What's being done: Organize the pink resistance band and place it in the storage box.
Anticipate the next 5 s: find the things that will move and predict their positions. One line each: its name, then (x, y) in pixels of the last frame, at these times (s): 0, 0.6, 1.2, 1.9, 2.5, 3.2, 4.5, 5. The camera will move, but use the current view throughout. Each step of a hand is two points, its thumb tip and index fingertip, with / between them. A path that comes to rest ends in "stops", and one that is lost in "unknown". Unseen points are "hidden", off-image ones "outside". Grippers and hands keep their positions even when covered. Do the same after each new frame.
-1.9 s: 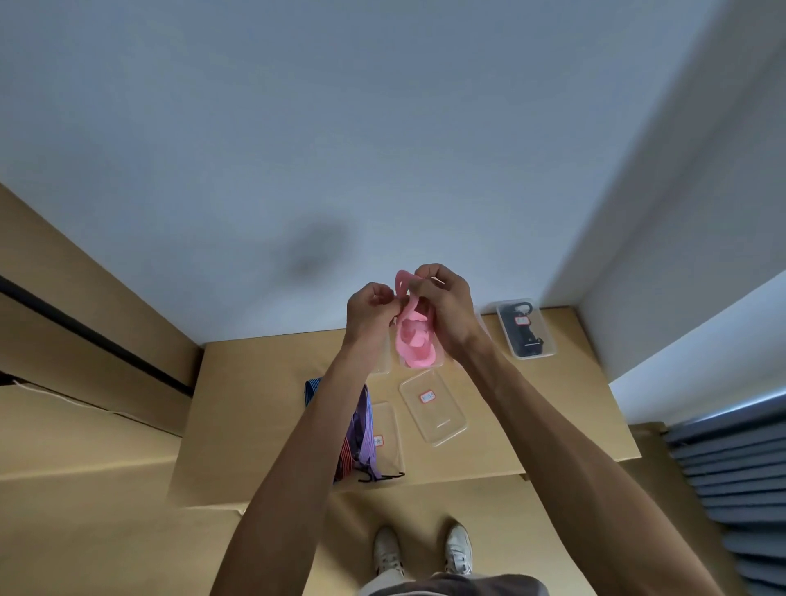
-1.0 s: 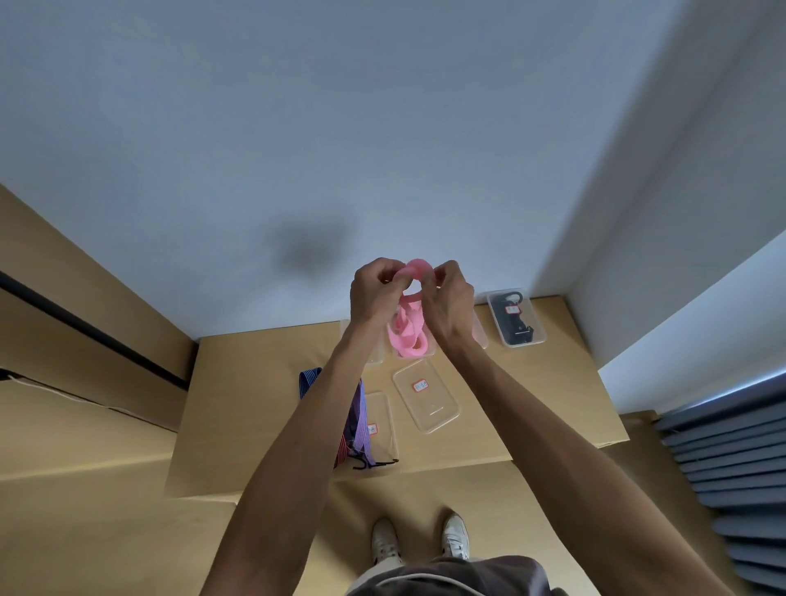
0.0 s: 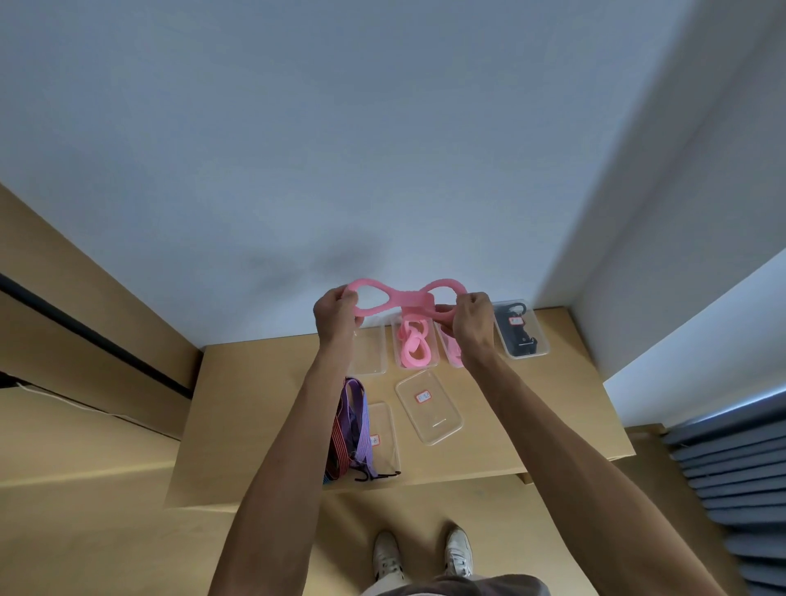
pink figure-eight resistance band: (409, 299) (420, 306) (399, 294) (409, 304) (404, 308) (406, 307) (415, 332) (434, 359)
left hand: (352, 298)/(353, 288) (424, 315)/(417, 303) (400, 306)/(400, 292) (374, 308)/(362, 304) (380, 305)/(376, 307) (401, 304)/(407, 302) (420, 335)/(413, 323) (425, 363)/(429, 344)
right hand: (464, 299)/(455, 302) (433, 278)/(432, 292) (427, 324)/(416, 328) (448, 301)/(465, 307) (433, 287)/(435, 280) (407, 286)/(402, 299) (424, 304)/(433, 300) (440, 342)/(453, 336)

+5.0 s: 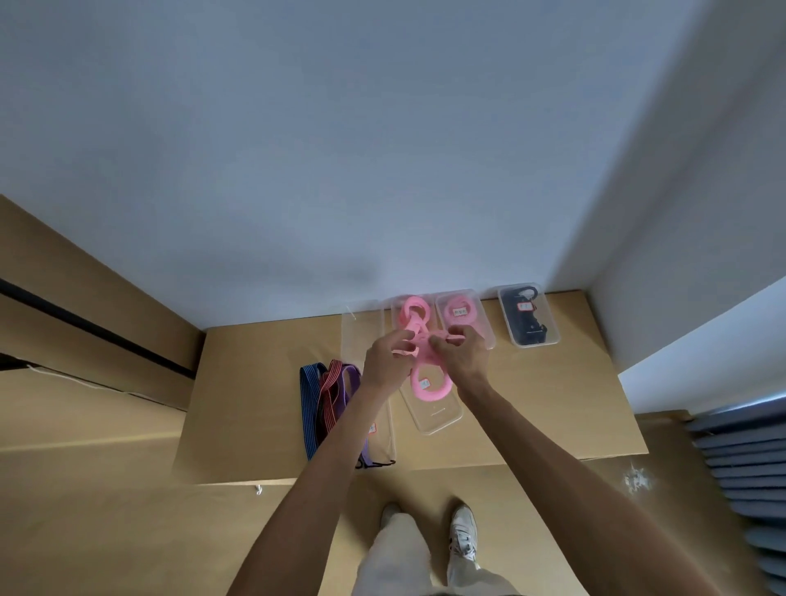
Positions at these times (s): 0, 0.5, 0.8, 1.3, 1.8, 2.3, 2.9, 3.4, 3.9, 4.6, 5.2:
pink figure-eight resistance band: (425, 354) (408, 314) (410, 317) (411, 318) (413, 321) (411, 318) (410, 320) (409, 317) (408, 317) (415, 318) (415, 318)
clear labeled plastic lid: (432, 401) (432, 401) (432, 401) (432, 401) (432, 401) (432, 401) (432, 401) (432, 401) (432, 401) (422, 405) (417, 324)
left hand: (414, 359)/(419, 338) (399, 324)/(404, 309) (396, 322)/(407, 312) (400, 323)/(406, 308) (411, 327)/(409, 311) (402, 332)/(403, 313) (399, 331)/(404, 315) (401, 322)/(405, 309) (399, 319)/(401, 310) (401, 378)/(393, 375) (400, 301)/(400, 295)
right hand: (431, 336)/(447, 329) (415, 315)/(419, 306) (416, 314)/(420, 305) (417, 315)/(417, 313) (423, 337)/(416, 307) (417, 332)/(418, 306) (421, 332)/(411, 314) (410, 343)/(407, 323) (411, 340)/(412, 312) (441, 392)/(441, 386) (446, 311)/(442, 306)

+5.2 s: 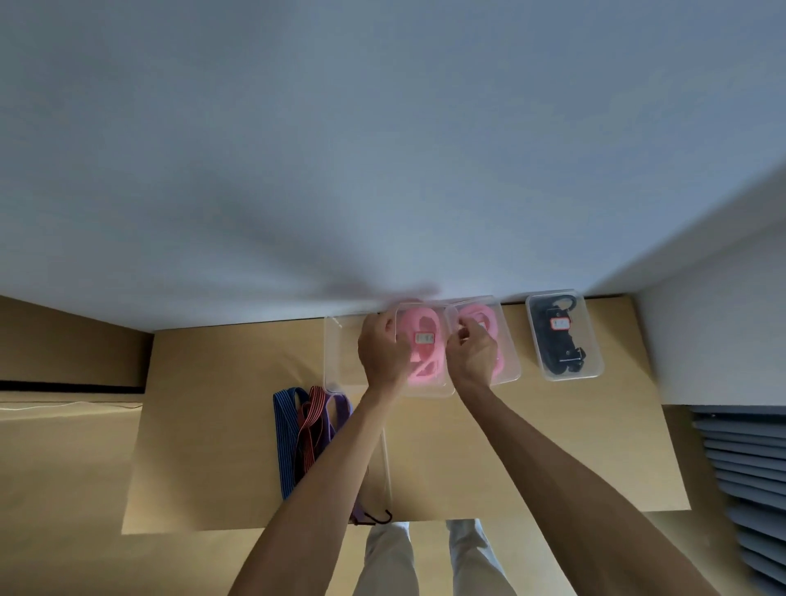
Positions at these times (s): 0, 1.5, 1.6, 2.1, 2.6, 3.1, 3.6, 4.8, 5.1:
left hand: (402, 328)/(402, 319) (414, 344)/(400, 324) (411, 345)/(398, 317) (416, 345)/(403, 324) (411, 346)/(395, 318) (406, 346)/(392, 323) (398, 358)/(390, 336) (412, 387)/(398, 338) (410, 381)/(409, 340)
right hand: (462, 339)/(457, 329) (452, 337)/(441, 331) (457, 333)/(446, 326) (459, 337)/(448, 328) (460, 333)/(454, 322) (453, 338)/(438, 334) (444, 344)/(430, 329) (432, 381)/(426, 337) (438, 383)/(428, 339)

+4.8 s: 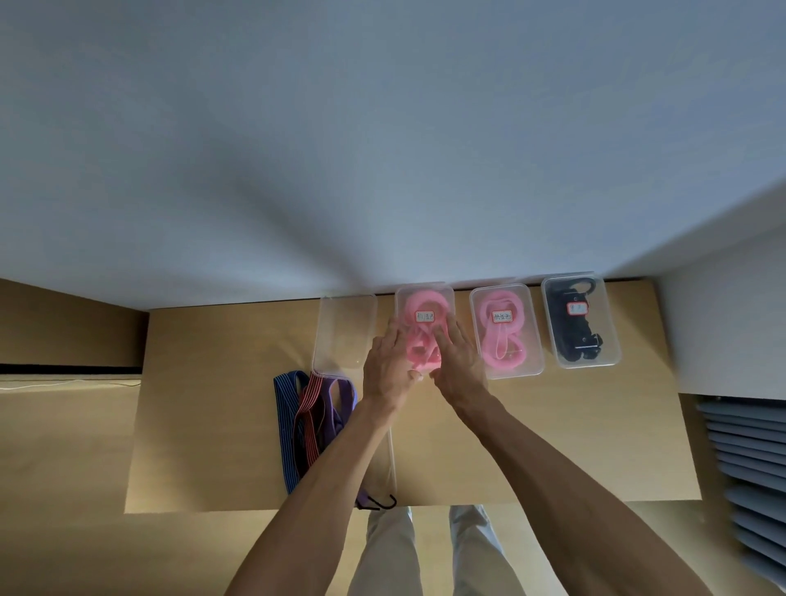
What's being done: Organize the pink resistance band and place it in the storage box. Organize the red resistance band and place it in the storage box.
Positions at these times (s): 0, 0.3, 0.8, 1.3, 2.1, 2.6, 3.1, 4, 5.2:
left hand: (419, 373)/(404, 322) (417, 367)/(417, 324) (424, 350)/(415, 316) (425, 340)/(417, 292) (438, 349)/(440, 312) (442, 346)/(436, 313) (393, 378)/(394, 364) (282, 444)/(285, 443) (297, 443)/(293, 429)
right hand: (440, 367)/(435, 321) (446, 369)/(437, 324) (435, 343)/(439, 313) (426, 340)/(442, 300) (467, 342)/(473, 302) (491, 356)/(497, 316) (429, 375)/(419, 357) (314, 475)/(311, 462) (301, 478)/(304, 450)

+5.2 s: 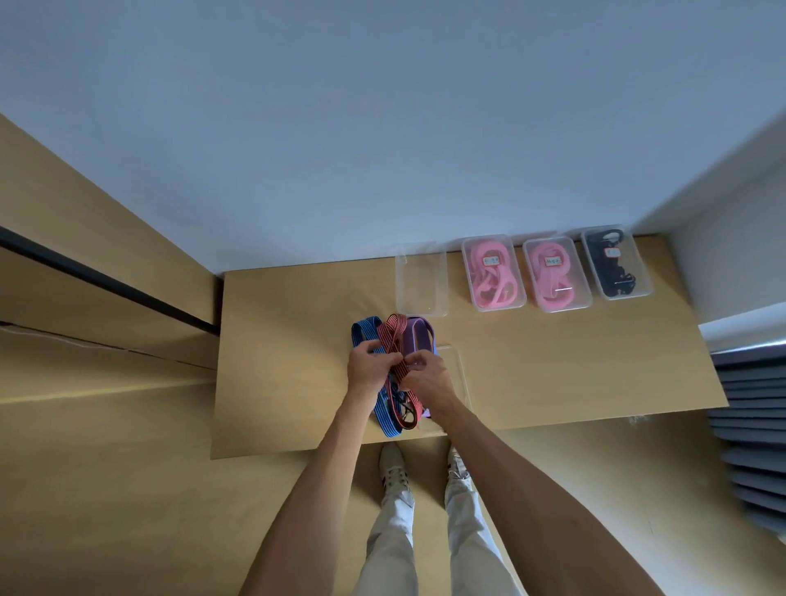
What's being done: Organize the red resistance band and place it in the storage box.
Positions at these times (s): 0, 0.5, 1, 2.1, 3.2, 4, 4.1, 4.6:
red striped band with hooks: (398, 369) (413, 298) (450, 249) (457, 306) (447, 289) (474, 260) stops
left hand: (399, 360)/(391, 352) (418, 316)/(432, 295) (469, 264)/(493, 240) (468, 323)/(467, 321) (448, 292)/(448, 264) (469, 209)/(473, 214) (462, 200)/(469, 203) (442, 197)/(463, 205)
right hand: (407, 388)/(405, 368) (429, 301)/(424, 294) (484, 258)/(481, 249) (499, 304)/(486, 301) (475, 306)/(471, 317) (540, 198)/(521, 184) (520, 208)/(509, 192) (538, 199)/(527, 186)

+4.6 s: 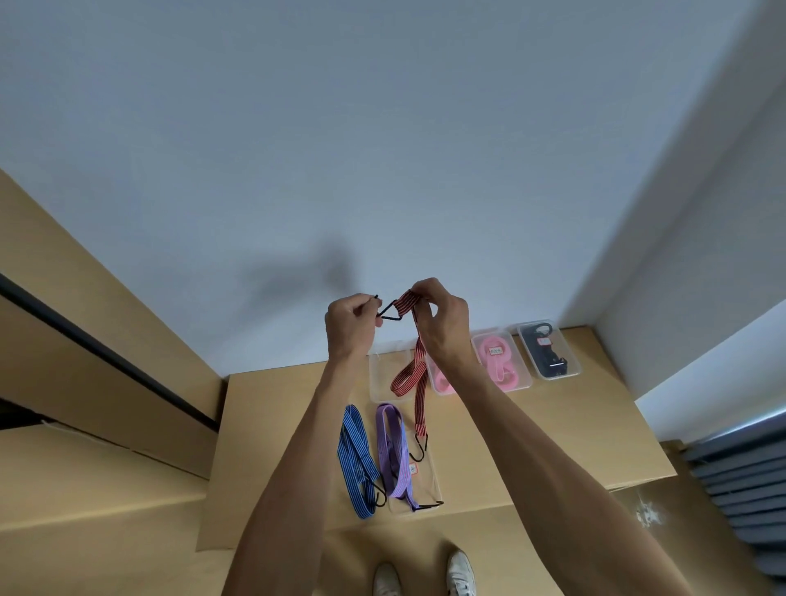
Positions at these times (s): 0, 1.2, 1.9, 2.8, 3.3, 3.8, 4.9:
red striped band with hooks: (416, 353) (402, 339) (402, 332) (397, 332) (400, 322) (415, 302) (409, 313)
left hand: (371, 304)/(383, 308) (374, 293)/(387, 308) (374, 296)/(379, 289) (390, 295)/(394, 307) (393, 267)/(399, 269) (381, 192)/(390, 176) (340, 218)/(338, 204)
right hand: (424, 302)/(415, 294) (402, 305)/(398, 298) (391, 295)/(393, 293) (405, 294)/(397, 285) (414, 263)/(402, 260) (408, 321)/(380, 331) (411, 339)/(403, 331)

